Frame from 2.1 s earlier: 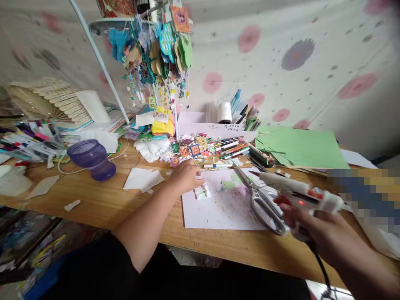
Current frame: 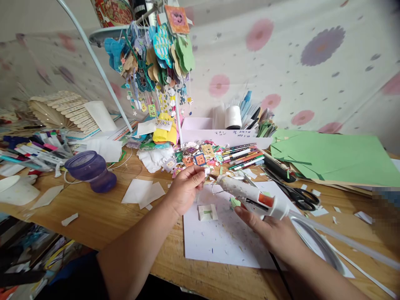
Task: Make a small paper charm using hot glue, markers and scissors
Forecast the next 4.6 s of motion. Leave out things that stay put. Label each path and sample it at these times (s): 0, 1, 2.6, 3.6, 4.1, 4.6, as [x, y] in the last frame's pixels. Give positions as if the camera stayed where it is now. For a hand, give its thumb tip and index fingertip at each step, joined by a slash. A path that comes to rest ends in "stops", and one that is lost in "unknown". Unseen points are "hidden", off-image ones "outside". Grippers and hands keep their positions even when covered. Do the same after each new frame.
white hot glue gun: [253, 197] [285, 184] [284, 186] [258, 190] [265, 186] [266, 204]
white paper charm base: [208, 212] [208, 212] [208, 212] [224, 206] [222, 198] [204, 181]
tiny white paper strip: [207, 171] hidden [207, 206] hidden hidden hidden
left hand: [207, 172]/[204, 171] [212, 212]/[210, 211] [211, 207]/[203, 202] [218, 214]/[223, 190] [229, 218]/[227, 190] [209, 192]/[206, 172]
right hand: [235, 204]/[230, 195] [261, 190]/[262, 192] [260, 192]/[262, 196] [235, 199]/[237, 193] [245, 197]/[241, 201] [244, 212]/[243, 208]

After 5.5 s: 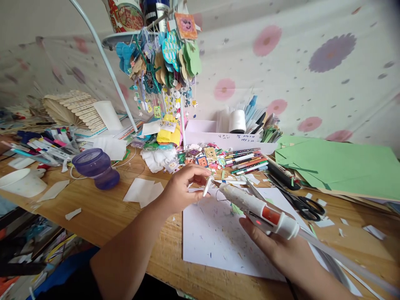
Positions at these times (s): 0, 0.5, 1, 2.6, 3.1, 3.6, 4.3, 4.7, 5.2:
white hot glue gun: [259, 212] [268, 214] [273, 210] [339, 214] hidden hidden [221, 193] [220, 194] [224, 198]
white paper charm base: [208, 186] [203, 176] [206, 174] [204, 175] [197, 171] [188, 175] stops
left hand: [210, 196]/[209, 177] [206, 190]/[207, 173] [205, 182]/[203, 178] [202, 179]/[200, 179] [197, 175]/[192, 175] [188, 173]/[183, 173] [188, 175]/[182, 176] stops
right hand: [242, 220]/[232, 208] [245, 220]/[246, 221] [249, 219]/[248, 221] [307, 213]/[300, 217] unknown

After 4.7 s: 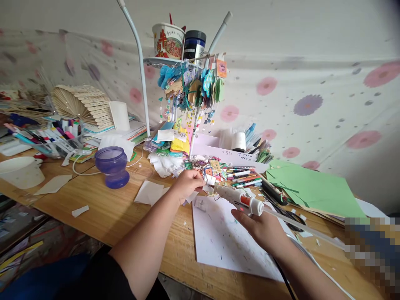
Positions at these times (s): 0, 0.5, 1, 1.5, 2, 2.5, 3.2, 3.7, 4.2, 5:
white hot glue gun: [239, 199] [243, 202] [294, 227] [364, 261] stops
white paper charm base: [209, 182] [209, 183] [214, 181] [215, 175] [204, 172] [215, 179] [224, 183] [224, 184] [223, 183] [225, 187]
white paper cover square: [200, 203] [200, 203] [200, 203] [200, 203] [202, 202] [225, 184] [222, 182] [221, 182] hidden hidden
left hand: [207, 183]/[201, 184] [208, 183]/[201, 184] [213, 181]/[205, 181] [213, 178]/[205, 178] [204, 173]/[199, 175] [215, 179]/[208, 182] [225, 184]/[218, 187] [225, 185]/[221, 181] [225, 182]/[222, 179] [225, 187]/[220, 188]
right hand: [234, 208]/[234, 207] [238, 212]/[239, 214] unknown

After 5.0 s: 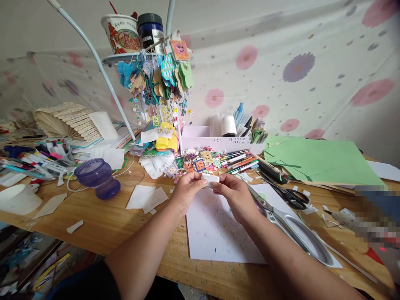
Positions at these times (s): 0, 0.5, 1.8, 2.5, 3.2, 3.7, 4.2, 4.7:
white paper charm base: [210, 179] [211, 184] [203, 177] [210, 181] [235, 184] [235, 213] [218, 222] [219, 222]
left hand: [208, 180]/[205, 182] [211, 183]/[207, 186] [204, 177]/[202, 176] [212, 185]/[212, 182] [192, 169]/[190, 174] [208, 185]/[205, 184] [202, 177]/[197, 186] [214, 238]/[218, 217]
right hand: [212, 183]/[217, 186] [214, 178]/[217, 187] [210, 183]/[210, 181] [214, 181]/[217, 187] [239, 177]/[243, 184] [237, 207]/[242, 215] [233, 208]/[235, 204] [277, 237]/[269, 230]

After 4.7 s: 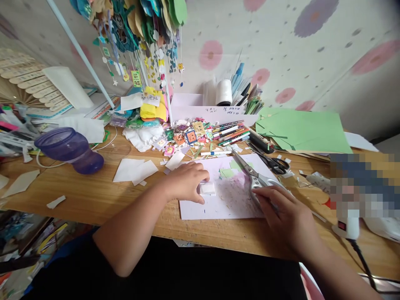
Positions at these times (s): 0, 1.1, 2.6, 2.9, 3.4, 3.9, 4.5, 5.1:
yellow marker: hidden hidden hidden hidden hidden hidden [252, 151] [244, 156]
orange marker: hidden hidden [255, 115] [255, 115] [255, 115] [249, 116] [251, 143] [235, 149]
left hand: [202, 203]/[207, 185] [198, 158]/[195, 163] [217, 126]/[215, 126] [215, 128]/[214, 127] [230, 137]/[226, 132] [227, 132]/[221, 130] [231, 159]/[225, 162] [222, 160]/[212, 167]
right hand: [258, 197]/[252, 192] [254, 187]/[246, 186] [259, 189]/[249, 187] [259, 188]/[249, 187] [258, 189]/[247, 189] [257, 188]/[247, 185] [235, 144]/[232, 154] [232, 148]/[226, 157]

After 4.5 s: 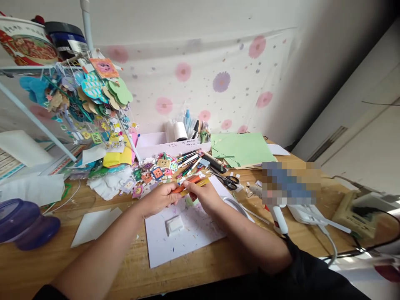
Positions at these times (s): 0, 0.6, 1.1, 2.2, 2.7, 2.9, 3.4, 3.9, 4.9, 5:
yellow marker: [199, 184] [196, 189] [195, 194] [196, 207] [193, 214] [193, 214] [193, 214] [192, 214] [197, 208] [194, 214]
orange marker: [188, 183] [184, 186] [180, 193] [180, 201] stops
left hand: [185, 194]/[185, 196] [180, 196]/[176, 203] [176, 202]/[174, 206] [169, 216]/[173, 202] [171, 232]/[179, 220] [173, 232]/[179, 219] [173, 234]/[180, 221] stops
right hand: [184, 181]/[187, 189] [185, 184]/[185, 192] [179, 196]/[182, 197] [182, 209]/[188, 211] [177, 216]/[183, 218] [178, 216]/[184, 219] [177, 218]/[184, 221] [177, 219]/[184, 222] [182, 213]/[188, 217] [180, 216]/[187, 220]

